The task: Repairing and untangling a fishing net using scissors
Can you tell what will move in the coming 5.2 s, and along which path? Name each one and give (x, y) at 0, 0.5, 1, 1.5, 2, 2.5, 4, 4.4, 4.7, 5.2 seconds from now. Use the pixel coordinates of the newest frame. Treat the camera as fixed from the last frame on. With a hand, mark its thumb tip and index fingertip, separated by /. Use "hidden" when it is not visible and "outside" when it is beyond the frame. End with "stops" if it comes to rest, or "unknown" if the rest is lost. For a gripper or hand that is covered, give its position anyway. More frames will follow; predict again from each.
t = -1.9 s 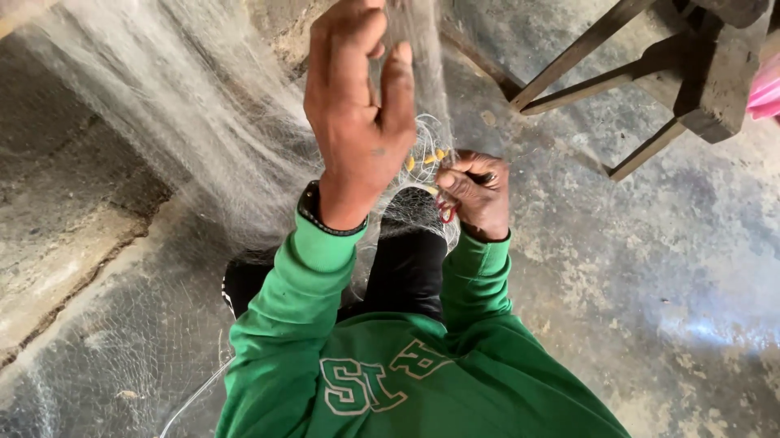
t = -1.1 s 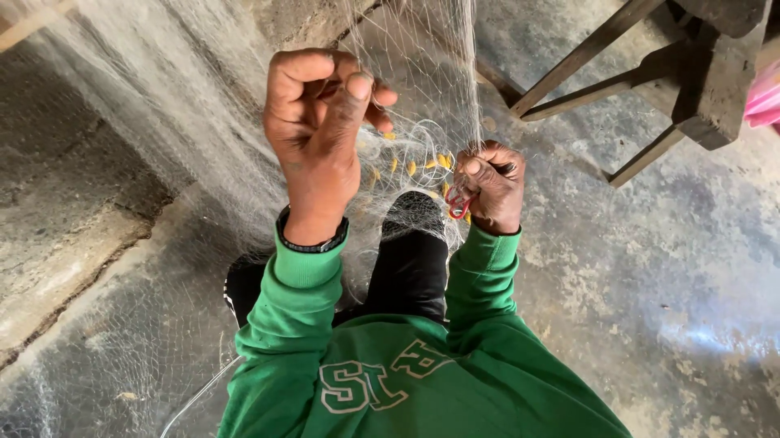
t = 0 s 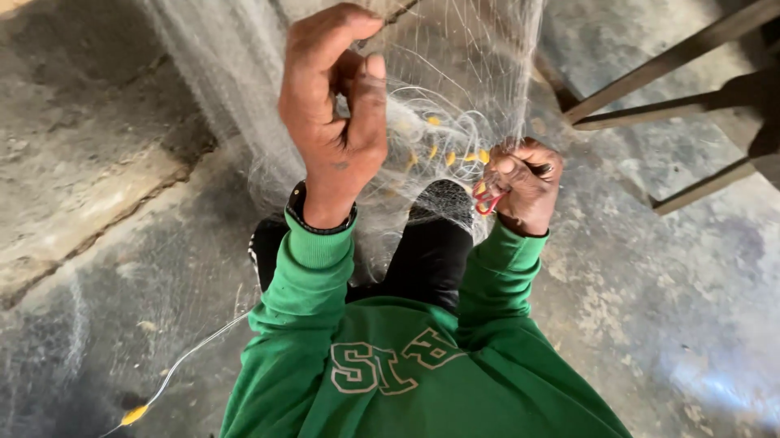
red-handled scissors: (490, 198) (484, 192) (488, 190) (488, 189) (481, 170) (464, 156) (432, 120) (401, 121) (399, 116) (426, 125)
white fishing net with yellow floats: (256, 103) (233, 97) (243, 108) (239, 95) (255, 89) (243, 98) (261, 106) (255, 95) stops
left hand: (368, 58)/(370, 33) (331, 64)/(334, 52) (335, 72)/(354, 65) (334, 80)/(327, 30) (356, 81)/(365, 74) (367, 90)/(335, 39) (360, 96)/(380, 52) (354, 108)/(384, 67) (352, 104)/(390, 64) (359, 100)/(379, 59)
right hand: (504, 163)/(503, 163) (502, 157)/(507, 154) (508, 162)/(510, 160) (504, 160)/(508, 164) (522, 107)/(497, 91) (560, 89)/(506, 118) (501, 79)/(430, 70) (410, 103)/(412, 100) (392, 98)/(391, 95) (424, 58)/(408, 79)

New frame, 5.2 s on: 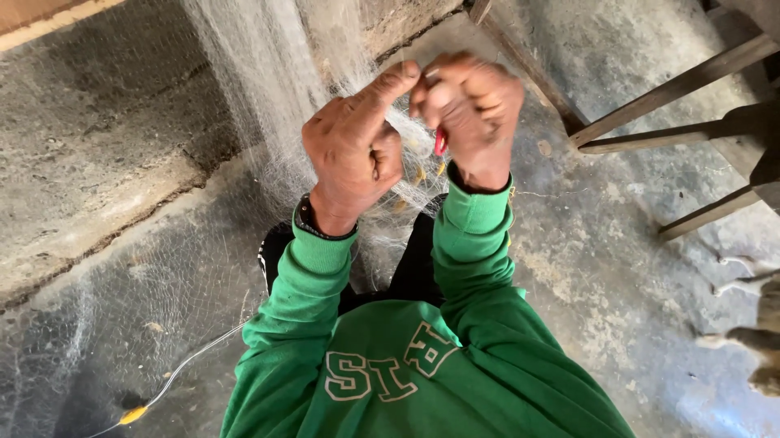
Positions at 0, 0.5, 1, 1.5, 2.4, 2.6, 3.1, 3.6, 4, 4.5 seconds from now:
red-handled scissors: (441, 136) (445, 82) (477, 107) (476, 113) (466, 119) (478, 90) (446, 72) (439, 68) (432, 63) (429, 65)
white fishing net with yellow floats: (283, 103) (257, 98) (253, 91) (261, 82) (279, 84) (285, 82) (297, 78) (302, 78) (298, 80) (289, 81)
left hand: (378, 111)/(400, 75) (348, 107)/(326, 74) (325, 91)/(317, 72) (327, 89)/(317, 40) (374, 110)/(358, 80) (378, 121)/(366, 85) (387, 121)/(373, 87) (406, 137)/(387, 107) (408, 144)/(396, 121) (388, 132)/(370, 98)
right hand: (443, 76)/(427, 94) (479, 34)/(458, 60) (513, 74)/(489, 89) (499, 82)/(475, 97) (476, 84)/(460, 95) (491, 68)/(489, 71) (442, 69)/(457, 74) (437, 68)/(458, 72) (431, 61)/(444, 65) (439, 54)/(454, 78)

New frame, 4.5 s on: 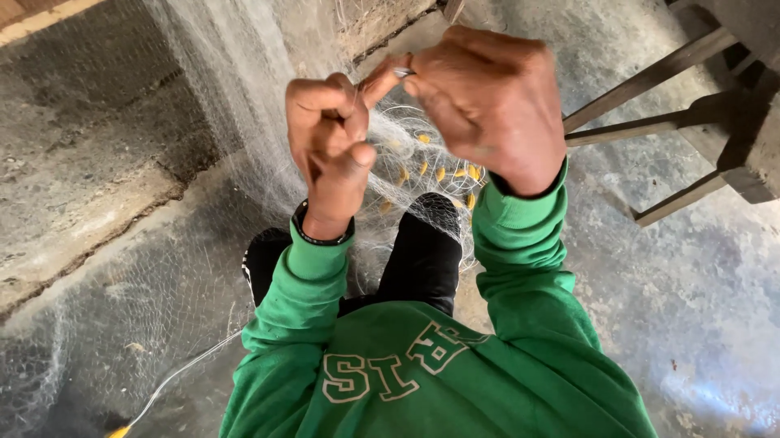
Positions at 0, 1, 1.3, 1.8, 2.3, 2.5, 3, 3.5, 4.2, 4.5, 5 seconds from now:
red-handled scissors: (405, 73) (487, 129) (508, 128) (632, 120) (662, 123) (667, 123) (658, 121) (641, 123) (532, 133) (514, 136) (529, 137)
white fishing net with yellow floats: (262, 97) (254, 79) (262, 60) (294, 90) (291, 92) (289, 92) (297, 95) (304, 91) (322, 55) (312, 56) (307, 47)
left hand: (367, 145)/(347, 109) (348, 114)/(327, 88) (353, 109)/(347, 107) (398, 222)/(401, 221) (441, 115)/(417, 73) (519, 169)/(508, 113) (531, 201)/(529, 155) (501, 189)/(496, 163) (425, 154)/(410, 136) (447, 73)/(438, 55) (425, 62)/(421, 51)
right hand: (414, 62)/(431, 85) (520, 96)/(502, 108) (545, 92)/(526, 104) (699, 88)/(668, 100) (736, 96)/(703, 100) (741, 92)/(708, 99) (723, 90)/(696, 99) (705, 92)/(698, 87) (567, 104)/(541, 114) (541, 108)/(520, 122) (564, 105)/(541, 118)

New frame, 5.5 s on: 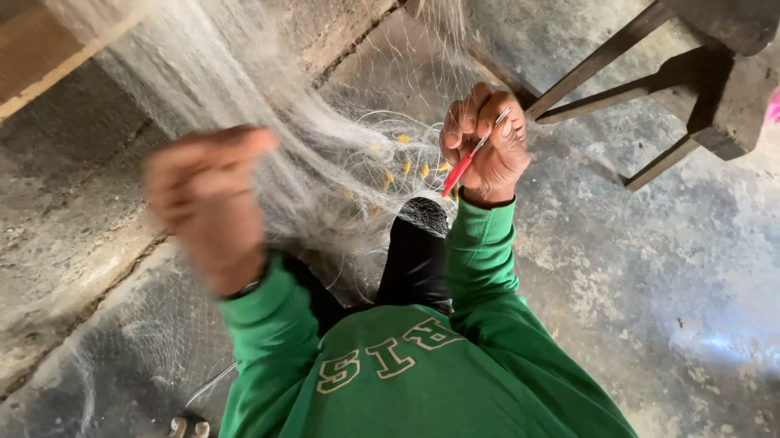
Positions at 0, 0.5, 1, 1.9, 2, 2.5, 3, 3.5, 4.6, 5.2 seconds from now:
red-handled scissors: (474, 152) (449, 160) (449, 164) (465, 160) (465, 161) (465, 160) (457, 164) (449, 168) (429, 168) (420, 169)
white fishing net with yellow floats: (262, 103) (238, 134) (221, 111) (229, 104) (229, 105) (219, 102) (223, 96) (220, 97) (231, 94) (237, 90)
left hand: (226, 151)/(214, 138) (304, 247)/(300, 215) (338, 119)/(330, 115) (331, 94)/(324, 99) (325, 98)/(314, 104) (316, 105)/(310, 128) (296, 104)/(315, 83) (318, 112)/(328, 97) (310, 150)/(307, 130) (296, 166)/(296, 152)
right hand: (498, 123)/(484, 134) (476, 127)/(461, 138) (474, 135)/(455, 146) (491, 129)/(476, 141) (493, 128)/(477, 141) (494, 130)/(478, 141) (481, 134)/(466, 145) (472, 138)/(456, 151) (450, 140)/(434, 151) (435, 145)/(419, 154)

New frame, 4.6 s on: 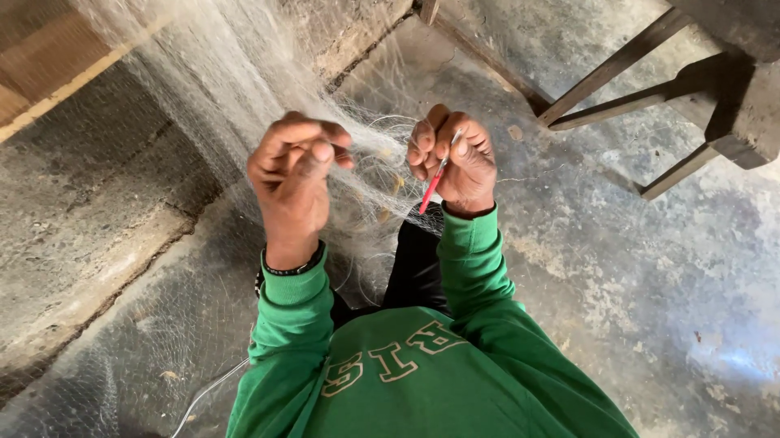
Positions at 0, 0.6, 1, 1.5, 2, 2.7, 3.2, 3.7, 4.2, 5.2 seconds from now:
red-handled scissors: (440, 172) (431, 172) (429, 172) (437, 157) (459, 373) (384, 286) (467, 313) (474, 316) (480, 318) (355, 305)
white fishing net with yellow floats: (250, 97) (256, 93) (255, 91) (270, 93) (291, 99) (273, 117) (265, 104) (253, 114) (251, 113) (245, 114)
left hand: (323, 152)/(322, 132) (310, 167)/(310, 153) (316, 174)/(313, 156) (311, 140)/(295, 124) (289, 133)/(284, 122) (274, 141)/(269, 126) (284, 148)/(285, 131) (283, 161)/(282, 141) (271, 160)/(271, 142) (278, 163)/(276, 142)
right hand: (461, 144)/(446, 155) (447, 149)/(430, 158) (445, 144)/(428, 154) (460, 133)/(452, 150) (503, 380)/(475, 410) (362, 271)/(368, 277) (434, 280)/(436, 281) (442, 297)/(438, 292) (441, 287)/(438, 281) (362, 307)/(362, 308)

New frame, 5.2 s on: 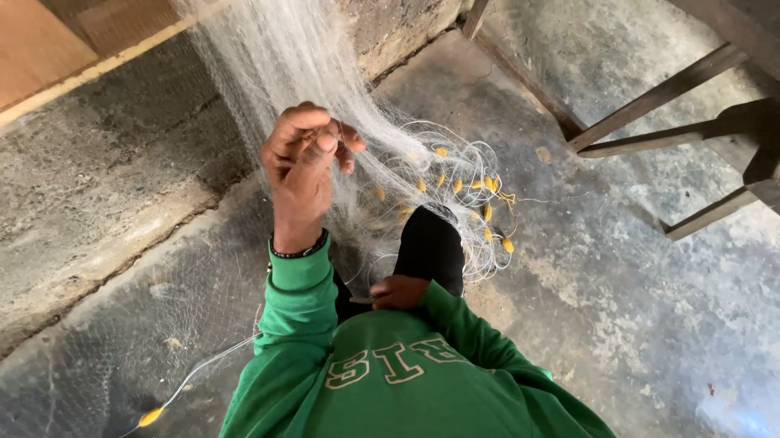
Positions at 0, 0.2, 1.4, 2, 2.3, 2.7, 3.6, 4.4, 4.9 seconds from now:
red-handled scissors: (366, 301) (375, 297) (374, 225) (368, 216) (346, 236) (322, 250) hidden hidden (321, 240)
white fishing net with yellow floats: (305, 91) (291, 88) (295, 127) (290, 120) (299, 98) (271, 99) (258, 90) (271, 134) (270, 123)
left hand: (327, 141)/(328, 121) (332, 131)/(335, 114) (377, 120)/(372, 105) (357, 119)/(354, 103) (336, 147)/(340, 126) (319, 165)/(333, 142) (323, 133)/(321, 123) (364, 113)/(365, 103) (349, 124)/(354, 128)
right hand: (372, 304)/(372, 305) (374, 294)/(373, 295) (379, 225)/(379, 212) (361, 226)/(373, 183) (368, 253)/(380, 209) (389, 133)/(363, 97) (470, 127)/(456, 125) (509, 130)/(497, 129) (496, 124)/(487, 123)

